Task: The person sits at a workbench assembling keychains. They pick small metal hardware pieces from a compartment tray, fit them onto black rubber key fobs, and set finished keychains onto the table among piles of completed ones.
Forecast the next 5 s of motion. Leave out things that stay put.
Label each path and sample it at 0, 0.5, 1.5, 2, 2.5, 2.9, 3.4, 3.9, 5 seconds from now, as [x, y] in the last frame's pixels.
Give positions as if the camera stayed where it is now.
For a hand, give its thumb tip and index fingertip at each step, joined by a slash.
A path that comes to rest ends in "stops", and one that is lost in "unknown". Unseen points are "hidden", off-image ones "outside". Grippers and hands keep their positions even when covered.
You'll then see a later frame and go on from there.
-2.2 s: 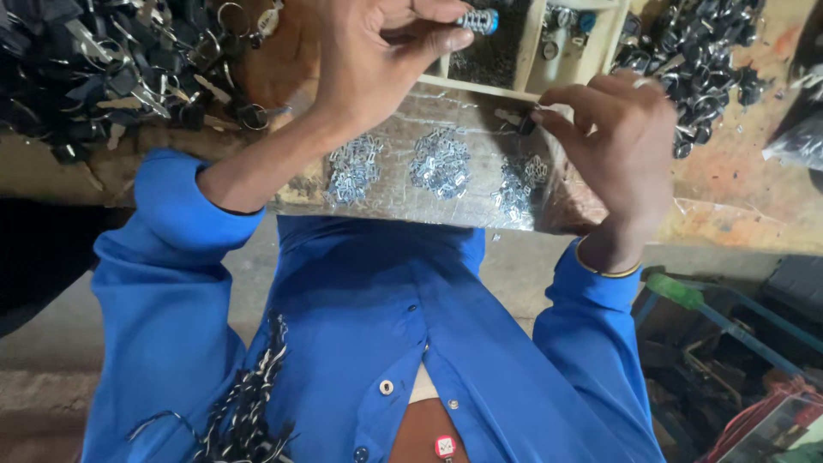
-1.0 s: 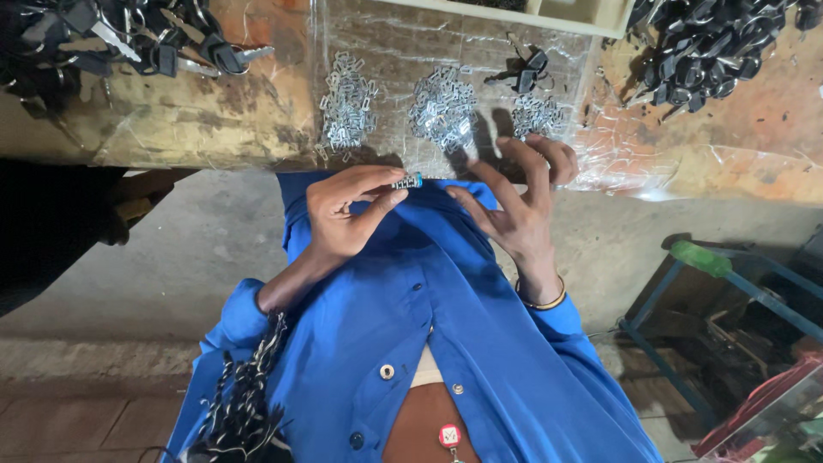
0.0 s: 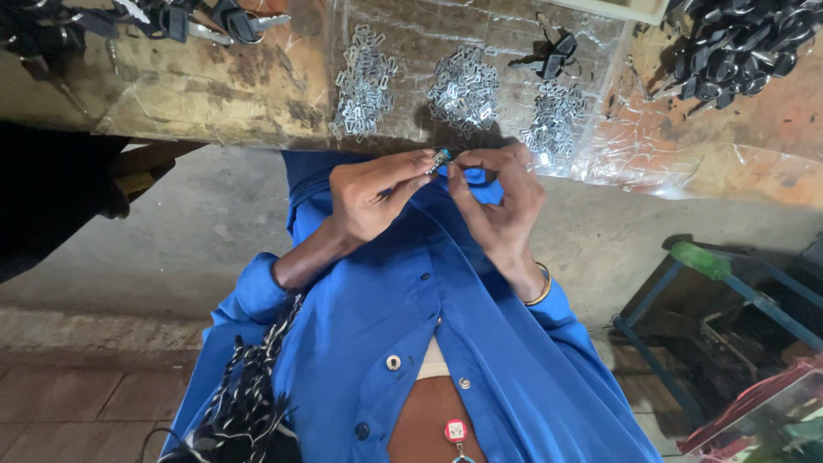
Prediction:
metal lock cylinder with blue end: [438, 159] [380, 154] [354, 160] [340, 135] [291, 146] [234, 155] [119, 149] [274, 150] [337, 159]
left hand: [426, 176]/[427, 160] [371, 169]/[367, 150] [346, 174]/[341, 157] [335, 153]/[324, 135] [284, 165]/[274, 146] [228, 171]/[213, 153] [119, 169]/[95, 154] [268, 170]/[257, 147] [324, 176]/[320, 159]
right hand: [452, 170]/[462, 161] [433, 168]/[443, 144] [394, 152]/[402, 135] [410, 154]/[392, 143] [293, 157]/[290, 144] [239, 169]/[222, 161] [183, 169]/[176, 163] [286, 155]/[305, 134] [409, 175]/[413, 164]

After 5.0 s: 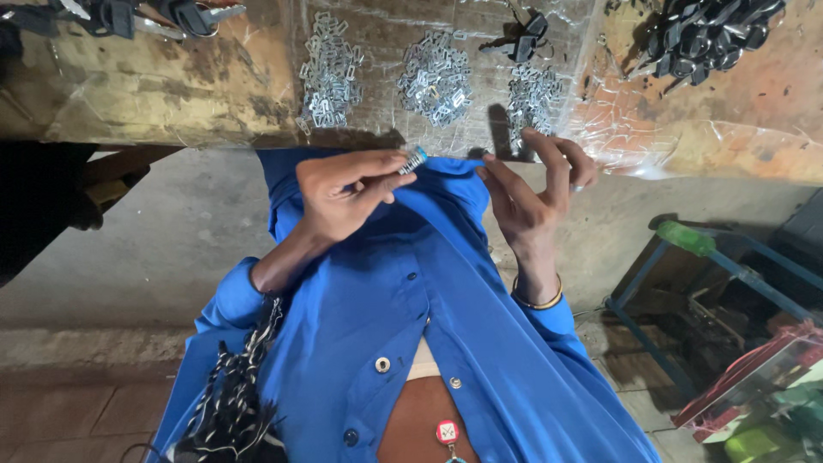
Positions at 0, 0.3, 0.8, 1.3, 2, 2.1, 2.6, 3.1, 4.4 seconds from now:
metal lock cylinder with blue end: [413, 159] [405, 149] [386, 163] [367, 167] [342, 164] [345, 165] [342, 168] [360, 215] hidden
left hand: [399, 177]/[397, 160] [394, 168]/[390, 150] [378, 181]/[372, 159] [351, 183]/[353, 171] [335, 183]/[326, 163] [339, 184]/[329, 164] [329, 187]/[323, 173] [356, 217]/[354, 203] [405, 314]/[391, 290]
right hand: [479, 170]/[489, 159] [480, 166]/[491, 150] [394, 183]/[401, 177] [374, 189]/[368, 179] [376, 168]/[378, 159] [381, 158]/[381, 152] [341, 192]/[348, 178] [367, 212]/[381, 189] [729, 109]/[795, 62]

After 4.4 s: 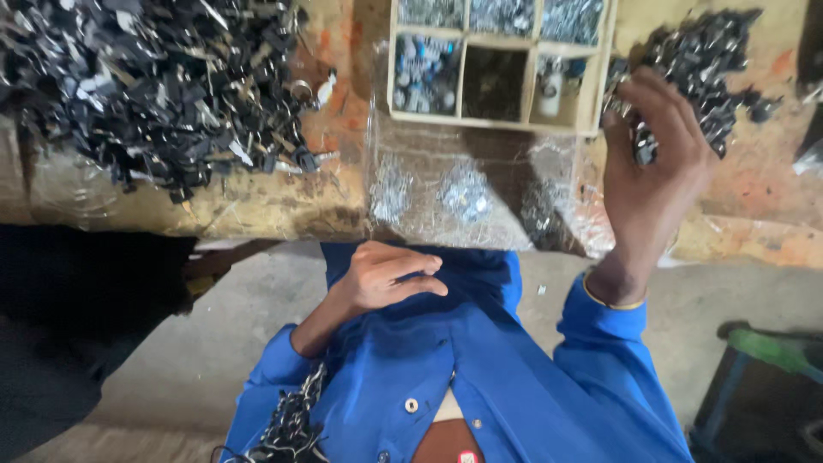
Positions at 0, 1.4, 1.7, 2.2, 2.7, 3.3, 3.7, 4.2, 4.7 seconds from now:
metal lock cylinder with blue end: hidden hidden [416, 64] [459, 14] outside outside outside outside outside
pair of black-headed keys: hidden [540, 160] [550, 154] [521, 117] stops
left hand: [442, 288]/[432, 265] [420, 95]/[414, 89] [418, 70]/[420, 60] [453, 30]/outside outside outside outside outside outside
right hand: [606, 128]/[623, 102] [518, 149]/[528, 158] [498, 130]/[509, 133] [486, 43]/[492, 33] outside outside outside outside outside

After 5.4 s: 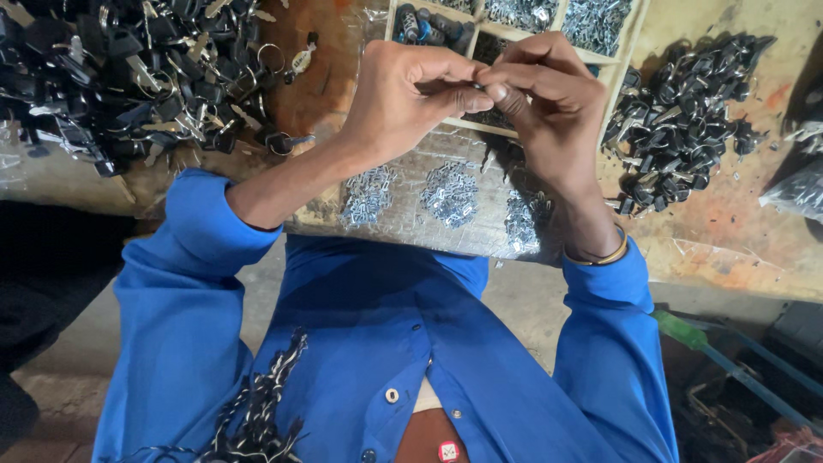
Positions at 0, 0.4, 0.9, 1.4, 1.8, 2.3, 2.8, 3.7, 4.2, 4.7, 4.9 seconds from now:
metal lock cylinder with blue end: [477, 86] [492, 70] [486, 73] [487, 82] [493, 81] [491, 82] [486, 80] [494, 74] stops
left hand: [483, 94]/[488, 71] [480, 84]/[486, 54] [483, 84]/[488, 55] [476, 88]/[483, 70] [484, 89]/[482, 74] [481, 85]/[483, 70] [478, 88]/[479, 72] [481, 78]/[478, 70] [482, 77]/[477, 69] [486, 80]/[481, 70] [487, 81]/[482, 71]
right hand: [495, 84]/[494, 74] [491, 91]/[500, 84] [509, 73]/[512, 66] [507, 93]/[506, 79] [504, 80]/[514, 70] [505, 82]/[504, 69] [496, 89]/[500, 69] [483, 86]/[489, 68] [527, 50]/[528, 47] [515, 68]/[520, 52] [515, 72]/[521, 59]

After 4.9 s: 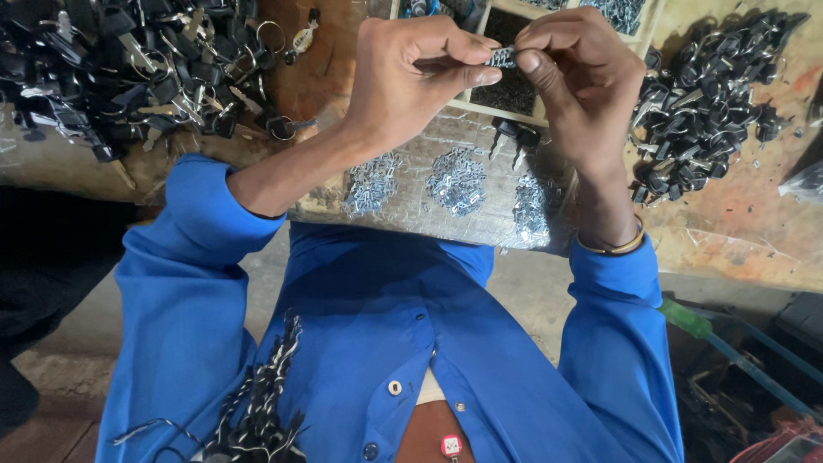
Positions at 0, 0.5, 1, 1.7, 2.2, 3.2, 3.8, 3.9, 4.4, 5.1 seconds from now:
metal lock cylinder with blue end: [502, 58] [498, 71] [499, 82] [433, 274] [418, 281] [393, 285] [386, 283] [381, 283] [383, 278] [377, 284]
left hand: [492, 68]/[487, 56] [489, 79]/[487, 65] [487, 90]/[481, 77] [426, 281]/[426, 264] [411, 291]/[409, 273] [385, 296]/[383, 289] [380, 295]/[375, 285] [375, 293]/[370, 282] [376, 291]/[373, 274] [366, 295]/[365, 285]
right hand: [523, 58]/[530, 44] [519, 71]/[512, 50] [537, 168]/[548, 164] [479, 293]/[518, 258] [461, 303]/[466, 306] [400, 297]/[402, 299] [391, 293]/[393, 289] [391, 297]/[391, 284] [402, 293]/[404, 294] [380, 294]/[388, 287]

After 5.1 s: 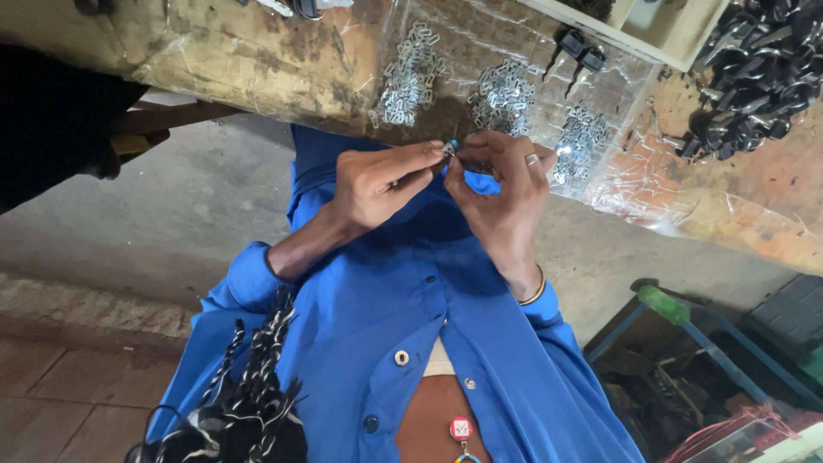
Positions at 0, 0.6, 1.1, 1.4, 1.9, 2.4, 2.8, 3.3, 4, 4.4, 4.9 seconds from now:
metal lock cylinder with blue end: [449, 150] [385, 136] [416, 152] [435, 150] [418, 149] [417, 145] [425, 144] [430, 151] [438, 158] [480, 171] [475, 163]
left hand: [429, 167]/[435, 149] [376, 155]/[371, 134] [405, 169]/[402, 146] [418, 169]/[418, 144] [407, 166]/[404, 145] [407, 164]/[404, 140] [414, 163]/[413, 139] [418, 169]/[417, 148] [423, 174]/[425, 153] [463, 190]/[468, 175] [463, 179]/[463, 159]
right hand: [453, 163]/[472, 147] [410, 172]/[438, 118] [441, 166]/[441, 158] [445, 163]/[455, 146] [426, 163]/[435, 149] [451, 153]/[462, 144] [454, 179]/[455, 162] [454, 179]/[469, 158] [446, 174]/[466, 165] [483, 187]/[500, 187] [536, 168]/[571, 148]

